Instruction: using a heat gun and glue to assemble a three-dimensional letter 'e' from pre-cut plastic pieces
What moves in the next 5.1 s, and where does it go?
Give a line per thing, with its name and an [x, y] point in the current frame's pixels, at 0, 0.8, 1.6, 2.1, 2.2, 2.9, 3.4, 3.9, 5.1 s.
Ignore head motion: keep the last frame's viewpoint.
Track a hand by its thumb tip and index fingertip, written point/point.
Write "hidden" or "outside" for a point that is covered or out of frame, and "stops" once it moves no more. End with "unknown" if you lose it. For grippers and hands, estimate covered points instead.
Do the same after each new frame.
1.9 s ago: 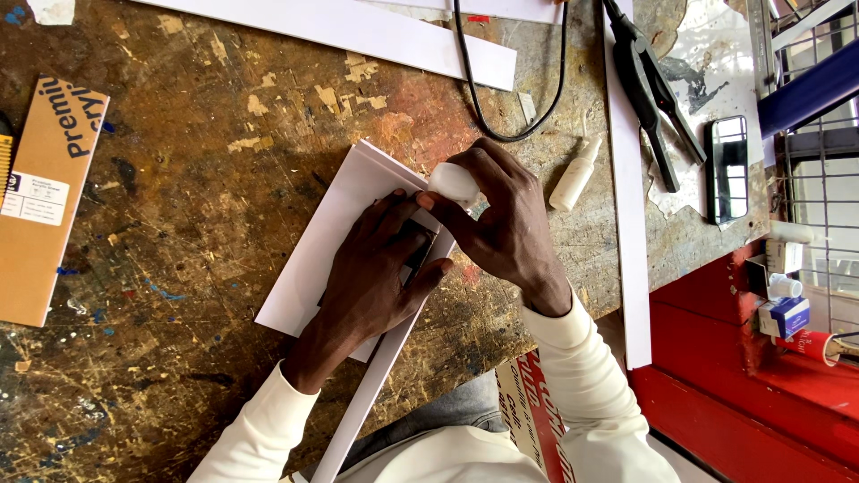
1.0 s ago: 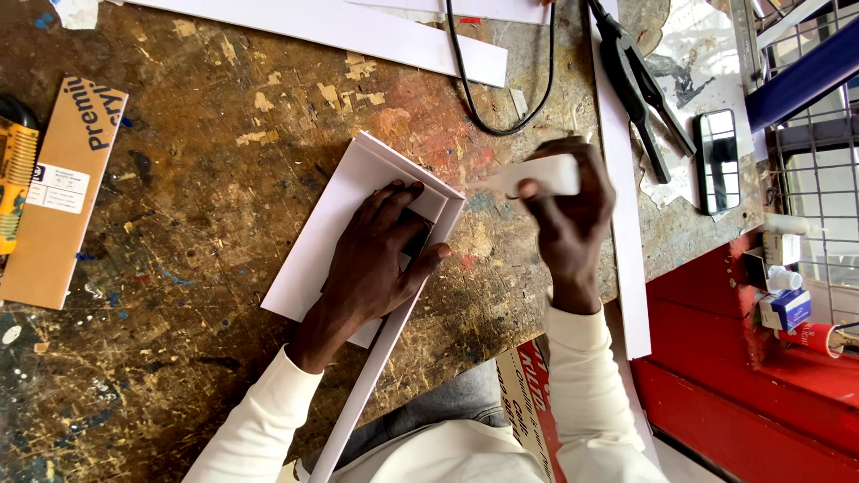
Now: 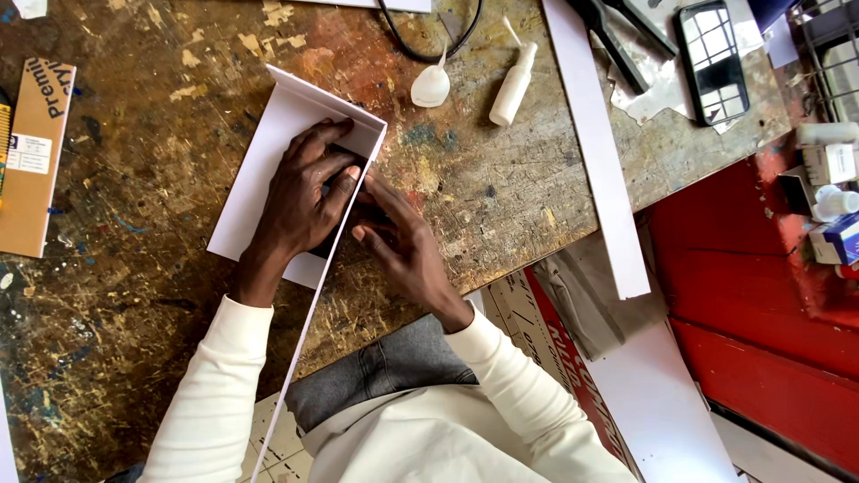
small white spray bottle with nozzle: [513, 89] [513, 89] [513, 89] [513, 89] [513, 89] [538, 120] [409, 152] [438, 149] [501, 85]
black corded flat-iron heating tool: [612, 20] [612, 20] [612, 20] [612, 20] [612, 20] [612, 20] [612, 20] [612, 20] outside
right hand: [355, 231]/[364, 177] [352, 224]/[364, 175] [349, 229]/[363, 182] [358, 224]/[361, 187] [385, 198]/[382, 177] [529, 106]/[542, 83] [380, 166]/[402, 152] [408, 151]/[448, 172] [555, 11]/[580, 0]

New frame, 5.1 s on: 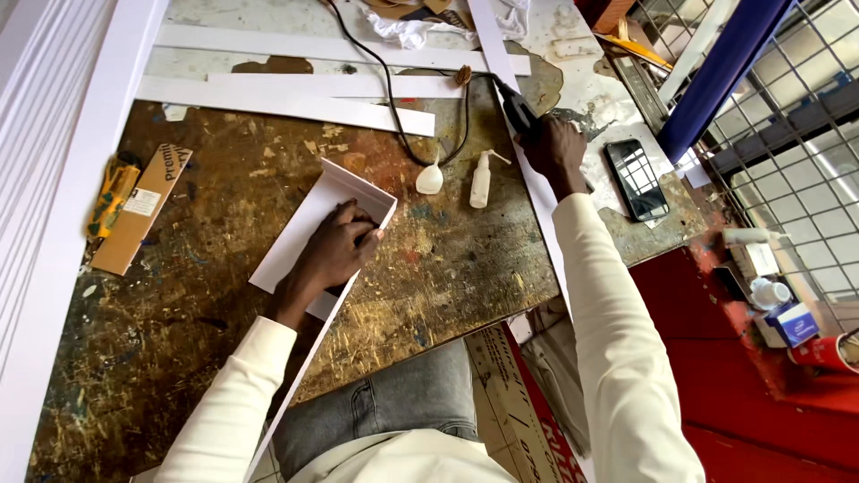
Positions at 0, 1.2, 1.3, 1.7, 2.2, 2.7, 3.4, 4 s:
white plastic letter E with attached side strip: [322, 239] [391, 247] [393, 250] [333, 238] [303, 236] [304, 247] [314, 250] [320, 250]
black corded flat-iron heating tool: [529, 125] [501, 141] [515, 141] [465, 196] [429, 205] [442, 186] [390, 206] [394, 221]
left hand: [379, 237]/[372, 238] [419, 278]/[443, 257] [418, 278]/[443, 258] [366, 263]/[379, 243] [330, 272]/[353, 245] [361, 268]/[364, 262] [371, 266]/[368, 246] [363, 281]/[374, 235]
right hand: [518, 141]/[536, 136] [521, 128]/[492, 109] [535, 129]/[505, 111] [465, 209]/[453, 172] [420, 239]/[416, 233] [420, 238]/[414, 234] [370, 251]/[359, 209] [373, 252]/[368, 208]

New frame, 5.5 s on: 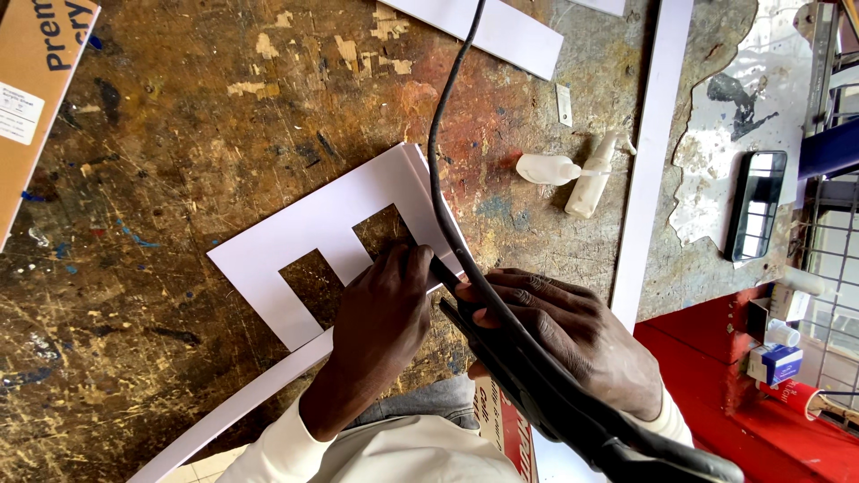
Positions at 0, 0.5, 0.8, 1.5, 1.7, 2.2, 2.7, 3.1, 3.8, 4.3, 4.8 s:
white plastic letter E with attached side strip: [338, 246] [338, 246] [338, 246] [333, 245] [353, 229] [392, 235] [388, 240] [392, 248] [392, 249] [392, 242] [389, 238]
black corded flat-iron heating tool: [523, 365] [523, 373] [523, 369] [526, 380] [537, 391] [524, 350] [537, 388] [531, 388] [517, 355] [523, 359] [516, 334]
left hand: [410, 298]/[424, 274] [420, 288]/[425, 271] [421, 288]/[424, 275] [419, 283]/[426, 254] [435, 275]/[441, 250] [458, 287]/[467, 270] [452, 291]/[463, 271] [456, 297]/[466, 272] [451, 296]/[455, 279] [450, 289]/[454, 274] [448, 289]/[458, 267]
right hand: [474, 369]/[476, 316] [474, 366]/[470, 315] [477, 360]/[475, 313] [494, 417]/[495, 380] [508, 428]/[516, 384] [501, 397]/[511, 331] [526, 440]/[514, 361] [527, 423]/[519, 369] [525, 394]/[508, 328] [526, 400]/[516, 311] [524, 373]/[514, 286]

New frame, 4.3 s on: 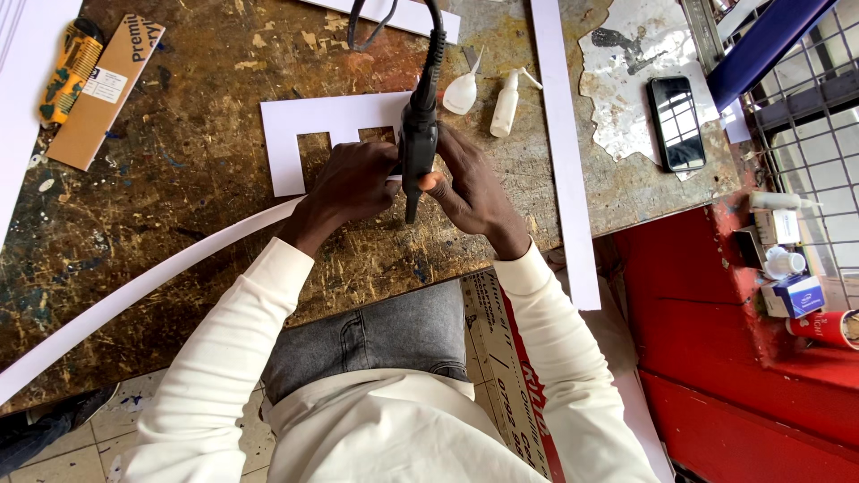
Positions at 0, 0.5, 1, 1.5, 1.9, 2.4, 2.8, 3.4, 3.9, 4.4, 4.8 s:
left hand: [397, 183]/[400, 173] [397, 186]/[403, 168] [399, 185]/[402, 152] [401, 185]/[403, 144] [400, 187]/[405, 144] [397, 192]/[408, 138] [400, 188]/[411, 135] [400, 185]/[410, 125] [400, 187]/[411, 137] [403, 187]/[404, 139] [402, 188]/[404, 120]
right hand: [421, 176]/[409, 122] [427, 175]/[414, 119] [434, 171]/[418, 118] [432, 168]/[415, 115] [432, 173]/[414, 135] [429, 173]/[412, 136] [430, 173]/[415, 145] [436, 170]/[419, 149] [429, 166]/[407, 133] [417, 169]/[423, 107] [434, 171]/[418, 126]

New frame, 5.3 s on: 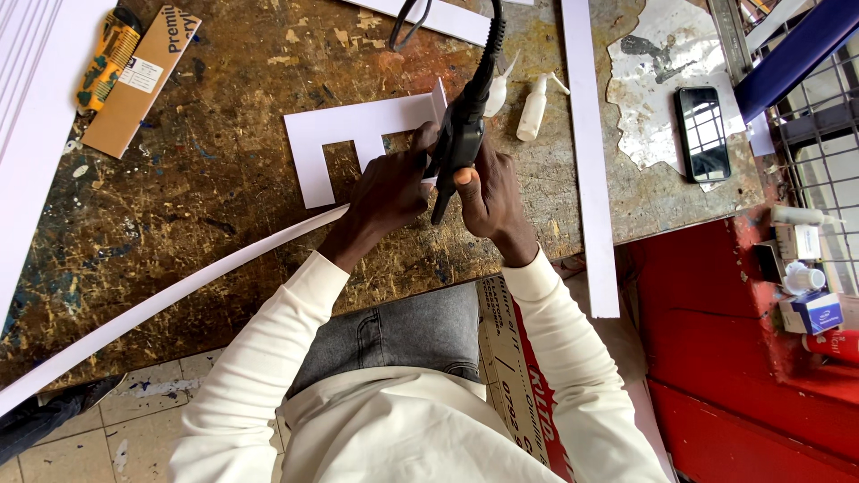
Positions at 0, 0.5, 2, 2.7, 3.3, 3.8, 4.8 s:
left hand: [428, 188]/[435, 124] [430, 188]/[440, 150] [429, 192]/[440, 145] [424, 195]/[428, 174] [422, 196]/[435, 148] [435, 196]/[440, 140] [431, 188]/[436, 161]
right hand: [463, 171]/[449, 135] [467, 172]/[448, 141] [471, 171]/[454, 144] [463, 174]/[448, 152] [459, 173]/[449, 155] [464, 178]/[450, 152] [473, 172]/[448, 145]

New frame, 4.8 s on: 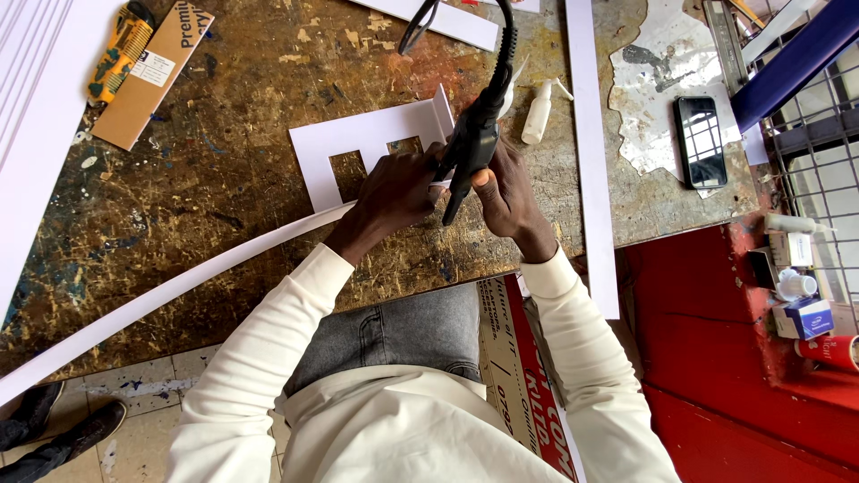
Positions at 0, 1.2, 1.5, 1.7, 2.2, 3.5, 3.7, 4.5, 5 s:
white plastic letter E with attached side strip: [372, 156] [370, 174] [369, 179] [370, 179] [398, 209] [421, 207] [424, 201] [403, 205] [404, 205]
black corded flat-iron heating tool: [468, 150] [476, 152] [472, 153] [489, 151] [532, 100] [584, 70] stops
left hand: [438, 187]/[444, 160] [395, 227]/[410, 180] [378, 219]/[393, 203] [386, 214]/[392, 203] [408, 220]/[409, 211] [401, 179]/[415, 157] [419, 166]/[430, 147] [407, 167]/[416, 158] [417, 162]/[406, 168]
right hand: [483, 170]/[458, 143] [489, 180]/[466, 150] [488, 177]/[458, 159] [493, 165]/[455, 149] [573, 93]/[505, 95] [445, 211]/[446, 191] [442, 215]/[439, 194] [413, 231]/[408, 216] [499, 150]/[500, 124]

